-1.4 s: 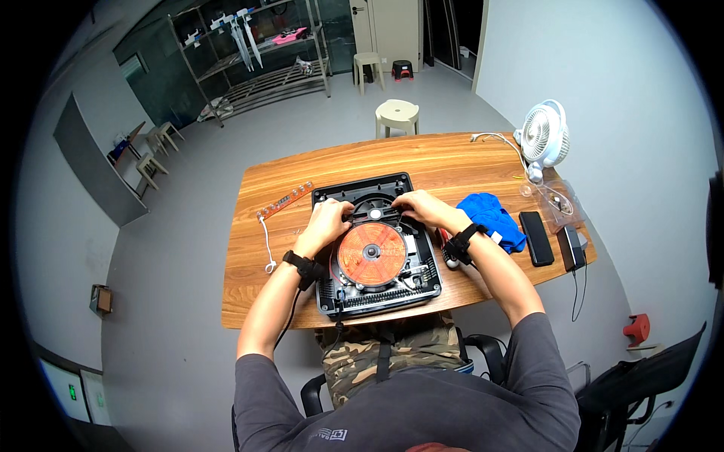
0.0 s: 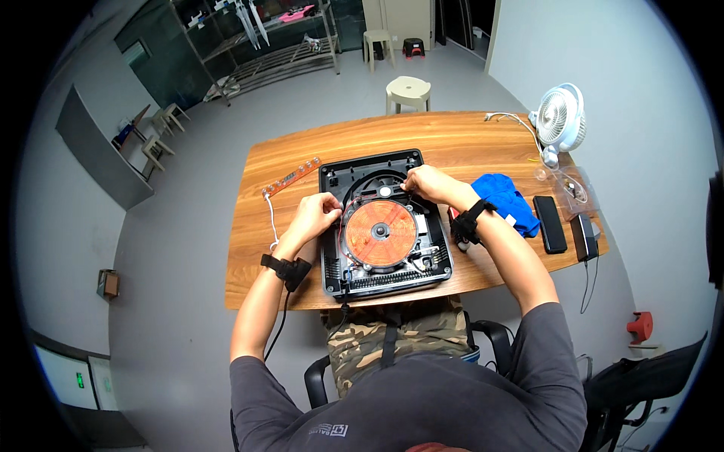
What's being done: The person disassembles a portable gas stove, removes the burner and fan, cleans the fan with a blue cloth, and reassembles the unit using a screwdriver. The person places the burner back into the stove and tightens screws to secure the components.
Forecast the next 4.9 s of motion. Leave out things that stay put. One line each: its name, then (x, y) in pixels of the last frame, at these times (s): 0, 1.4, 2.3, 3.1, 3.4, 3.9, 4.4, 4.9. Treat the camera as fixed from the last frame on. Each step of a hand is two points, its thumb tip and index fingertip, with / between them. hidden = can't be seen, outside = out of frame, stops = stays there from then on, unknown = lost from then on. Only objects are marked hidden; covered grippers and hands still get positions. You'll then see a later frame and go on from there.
left hand: (339, 212)/(336, 207) (335, 220)/(335, 205) (332, 229)/(331, 221) (336, 234)/(333, 225) (349, 260)/(349, 251) (345, 260)/(347, 254) (347, 260)/(344, 257) (339, 251)/(335, 248)

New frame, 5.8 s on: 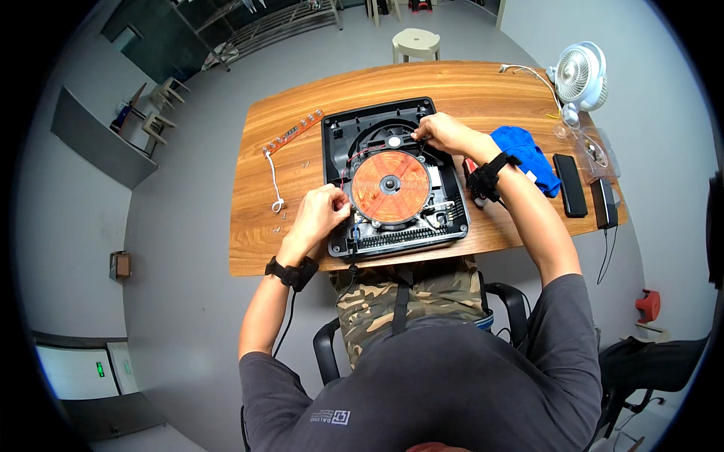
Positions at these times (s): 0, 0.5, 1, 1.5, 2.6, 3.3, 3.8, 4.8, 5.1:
red-handled screwdriver: (468, 169) (468, 169) (468, 169) (468, 169) (468, 169) (474, 181) (468, 170) (410, 168) (415, 168)
left hand: (347, 205)/(342, 203) (349, 207)/(345, 204) (351, 208)/(348, 204) (351, 212)/(346, 209) (304, 175)/(304, 172) (308, 163)/(305, 162) (312, 159)/(307, 159) (359, 167)/(361, 160) (361, 168)/(363, 161)
right hand: (428, 140)/(414, 137) (429, 139)/(416, 137) (430, 139)/(416, 137) (430, 141)/(415, 138) (433, 141)/(417, 138) (468, 160)/(477, 152) (462, 183)/(476, 167) (424, 177)/(419, 160) (427, 178)/(422, 160)

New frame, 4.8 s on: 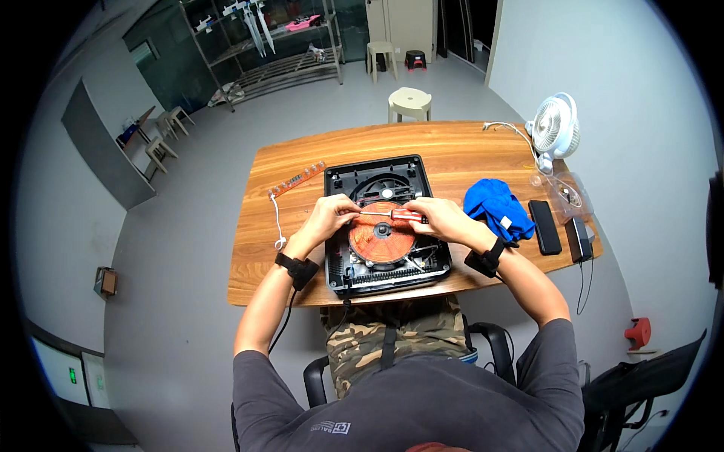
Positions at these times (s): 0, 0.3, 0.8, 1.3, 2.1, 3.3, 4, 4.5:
red-handled screwdriver: (400, 215) (404, 215) (406, 214) (411, 198) (432, 161) (414, 167) stops
left hand: (356, 214)/(358, 208) (357, 216)/(360, 209) (359, 215)/(361, 209) (364, 211)/(365, 206) (384, 200)/(386, 190) stops
right hand: (412, 224)/(409, 210) (414, 225)/(411, 210) (415, 225)/(411, 209) (419, 204)/(421, 189) (428, 163)/(435, 144) (404, 154)/(412, 147) (407, 137)/(427, 142) (409, 139)/(421, 137)

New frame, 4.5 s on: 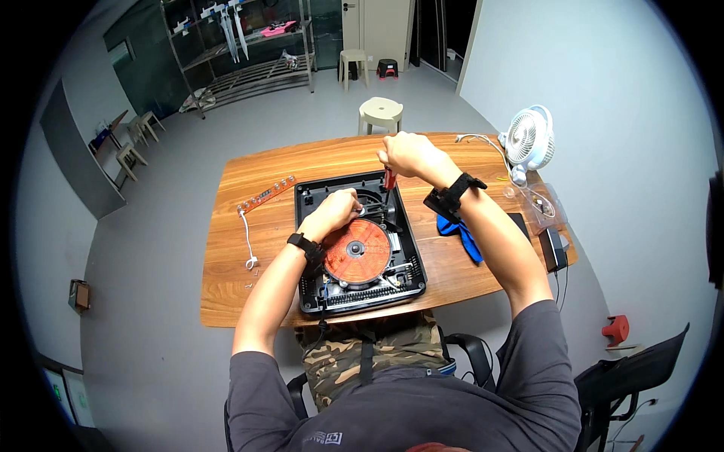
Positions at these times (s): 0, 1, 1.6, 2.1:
right hand: (383, 154)/(394, 152) (375, 155)/(405, 163) (376, 154)/(401, 157) (379, 157)/(397, 148)

